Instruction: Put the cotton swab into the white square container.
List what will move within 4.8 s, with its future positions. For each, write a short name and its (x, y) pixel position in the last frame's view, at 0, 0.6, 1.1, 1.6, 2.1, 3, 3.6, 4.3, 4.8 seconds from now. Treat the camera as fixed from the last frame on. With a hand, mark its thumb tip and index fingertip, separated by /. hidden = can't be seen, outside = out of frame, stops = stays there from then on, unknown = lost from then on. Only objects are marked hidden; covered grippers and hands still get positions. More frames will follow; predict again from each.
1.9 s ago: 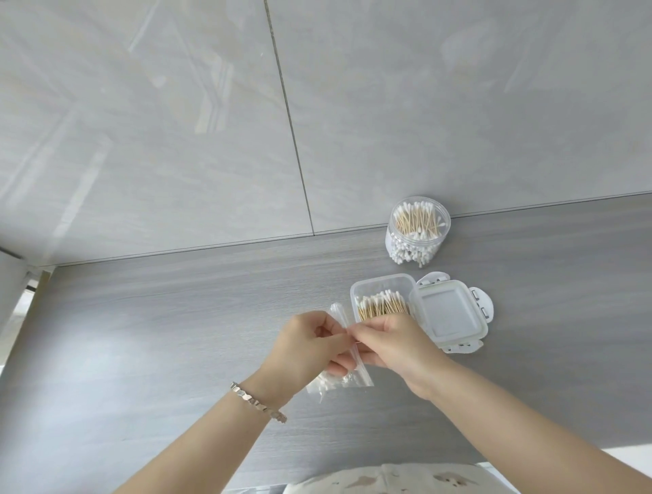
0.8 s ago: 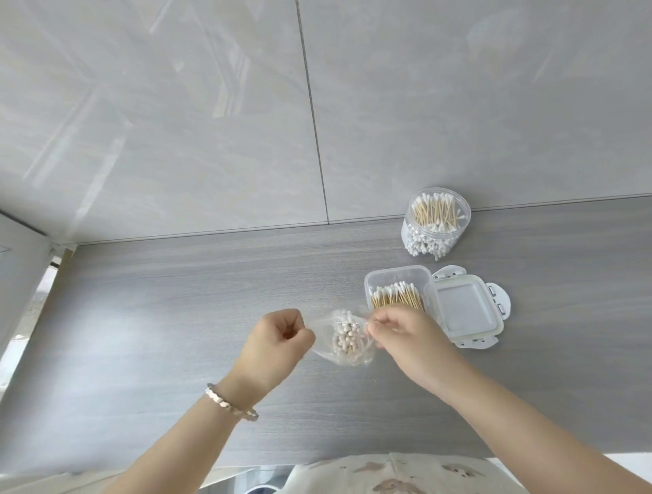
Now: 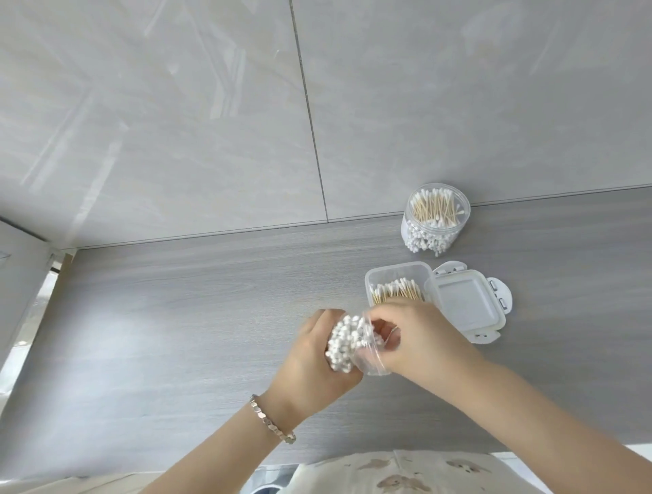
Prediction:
clear plastic cotton swab bag: (362, 346) (367, 343) (375, 339) (373, 346) (379, 324) (287, 342) stops
bunch of cotton swabs: hidden (394, 320) (407, 305) (404, 310) (434, 286) (424, 286) (441, 294) (423, 278) (399, 300)
left hand: (364, 362)/(359, 331) (376, 369)/(360, 332) (386, 355)/(372, 337) (379, 350)/(376, 321) (376, 334)/(358, 323) (379, 322)/(368, 294) (397, 323)/(407, 325) (348, 284)/(391, 295) (367, 285)/(401, 278)
right hand: (352, 349)/(360, 330) (383, 329)/(388, 324) (384, 334)/(390, 268) (354, 322)/(374, 280) (418, 253)/(409, 280) (433, 242)/(430, 265) (441, 250)/(437, 275) (393, 242)/(399, 265) (350, 296)/(362, 289)

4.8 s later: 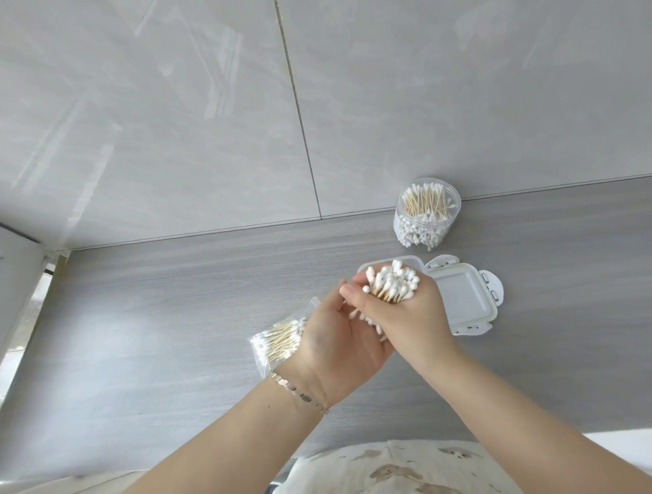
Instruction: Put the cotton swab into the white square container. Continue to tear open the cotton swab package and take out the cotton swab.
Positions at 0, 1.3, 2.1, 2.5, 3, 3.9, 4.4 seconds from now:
clear plastic cotton swab bag: (280, 341) (280, 341) (280, 341) (309, 328) (319, 332) (333, 313) (335, 325)
left hand: (357, 279)/(391, 271) (370, 295)/(358, 283) (366, 318)/(329, 272) (303, 350)/(299, 319) (342, 348)/(335, 309) (340, 330)/(330, 312) (355, 345)/(339, 312)
right hand: (340, 289)/(351, 282) (400, 291)/(401, 274) (403, 292)/(395, 289) (351, 302)/(330, 298) (339, 332)/(328, 325) (366, 292)/(347, 297) (328, 333)/(336, 312)

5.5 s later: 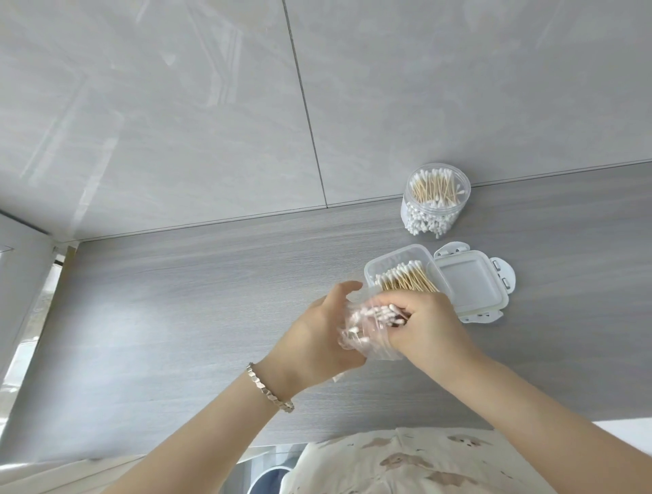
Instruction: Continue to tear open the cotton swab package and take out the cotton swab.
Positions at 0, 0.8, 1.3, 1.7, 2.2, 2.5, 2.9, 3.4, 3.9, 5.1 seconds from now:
clear plastic cotton swab bag: (367, 332) (364, 328) (382, 318) (383, 325) (378, 333) (374, 333) (382, 336) (347, 343) (295, 325) (295, 325)
bunch of cotton swabs: (383, 317) (400, 296) (421, 273) (421, 283) (414, 280) (408, 280) (424, 284) (431, 290) (437, 278) (438, 248)
left hand: (365, 354)/(365, 279) (393, 345)/(391, 332) (393, 338)/(397, 319) (394, 346)/(395, 343) (395, 340)/(403, 347) (395, 330)/(407, 341) (385, 357)/(386, 362) (358, 361)/(361, 352) (336, 313)/(310, 269) (364, 265)/(408, 282)
right hand: (362, 326)/(356, 311) (368, 328)/(372, 290) (398, 250)/(401, 266) (431, 235)/(414, 266) (384, 304)/(388, 259) (354, 308)/(379, 265) (398, 253)/(402, 278) (421, 243)/(442, 265) (425, 235)/(434, 258) (398, 227)/(416, 217)

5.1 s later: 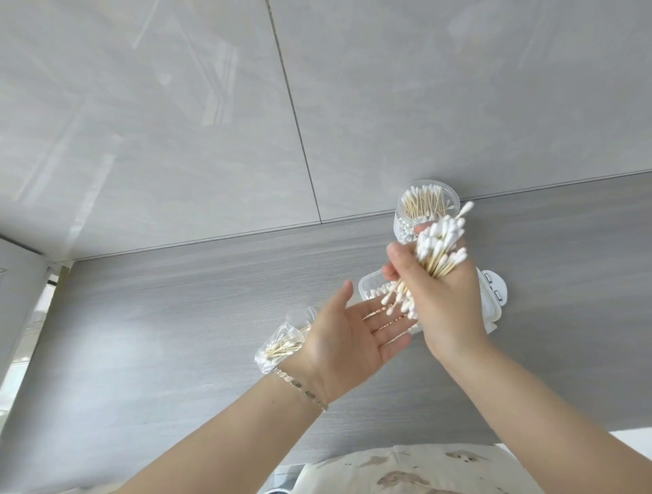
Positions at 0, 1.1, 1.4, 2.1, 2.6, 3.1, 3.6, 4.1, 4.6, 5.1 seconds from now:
clear plastic cotton swab bag: (283, 343) (283, 343) (283, 343) (283, 343) (283, 343) (283, 343) (330, 337) (350, 340) (371, 347) (388, 326)
bunch of cotton swabs: (428, 265) (396, 428) (401, 439) (408, 293) (394, 302) hidden hidden hidden hidden hidden
small bunch of cotton swabs: hidden hidden hidden hidden hidden hidden hidden hidden (374, 339) (410, 323)
left hand: (358, 282)/(401, 297) (385, 359)/(411, 366) (383, 373)/(417, 374) (360, 312)/(364, 295) (367, 311)/(360, 279) (324, 348)/(276, 291) (345, 342)/(337, 313) (353, 367)/(356, 351) (367, 354)/(370, 344) (381, 321)/(372, 325)
right hand: (388, 245)/(406, 235) (355, 429)/(366, 430) (358, 436)/(362, 428) (386, 293)/(397, 290) (393, 285)/(393, 276) (381, 306)/(375, 312) (348, 336)/(327, 338) (365, 338)/(346, 318) (377, 361)/(359, 330) (391, 308)/(375, 305)

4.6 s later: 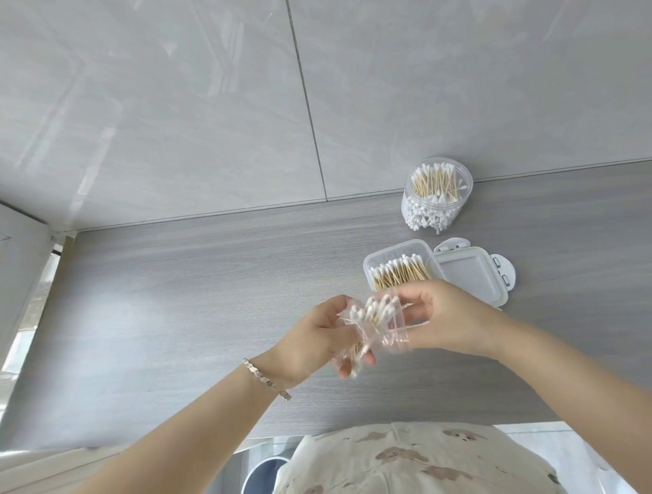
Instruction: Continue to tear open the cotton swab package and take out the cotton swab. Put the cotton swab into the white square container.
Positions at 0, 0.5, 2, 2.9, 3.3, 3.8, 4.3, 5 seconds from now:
clear plastic cotton swab bag: (374, 326) (392, 305) (413, 302) outside outside hidden hidden hidden
small bunch of cotton swabs: (377, 318) (415, 303) (428, 291) (254, 434) outside outside (365, 394) (443, 274)
left hand: (369, 332)/(373, 323) (386, 300)/(376, 304) (386, 286)/(387, 302) outside outside outside (358, 352)/(388, 353) (382, 297)/(376, 281)
right hand: (379, 340)/(362, 309) (396, 286)/(380, 284) (459, 243)/(444, 264) (221, 422)/(225, 422) outside (186, 477)/(183, 489) (307, 390)/(336, 324) (426, 268)/(429, 268)

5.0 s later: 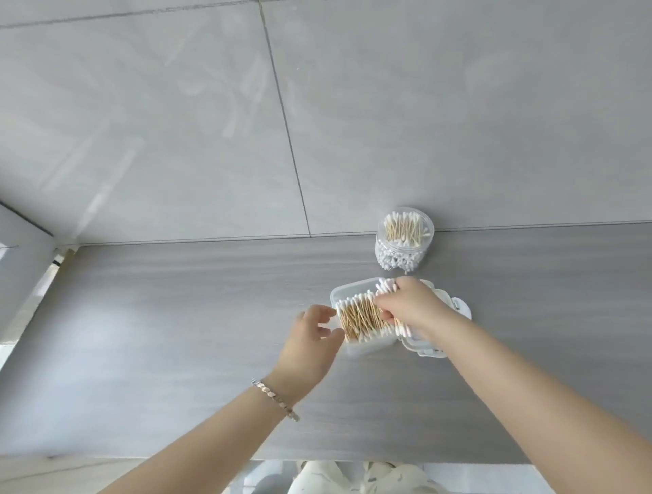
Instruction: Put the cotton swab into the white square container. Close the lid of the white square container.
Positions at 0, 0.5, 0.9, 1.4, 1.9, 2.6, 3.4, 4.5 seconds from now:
translucent square container: (365, 316) (366, 314) (362, 308) (360, 315) (360, 315) (362, 295) (359, 291) (333, 241)
white square snap lid: (444, 311) (444, 311) (434, 318) (389, 270) (370, 308) (368, 304) (366, 303) (329, 245)
small bunch of cotton swabs: (393, 308) (367, 307) (367, 307) hidden hidden hidden hidden hidden
left hand: (340, 325)/(337, 310) (340, 318)/(331, 297) (333, 308)/(329, 292) (350, 259)/(351, 246) (347, 298)/(336, 280) (347, 290)/(348, 260) (342, 291)/(334, 284) (307, 233)/(311, 246)
right hand: (382, 302)/(383, 302) (398, 295)/(399, 276) (446, 374)/(437, 354) (413, 256)/(412, 246) (391, 290)/(390, 278) (386, 273)/(375, 261) (350, 307)/(378, 256) (386, 255)/(389, 231)

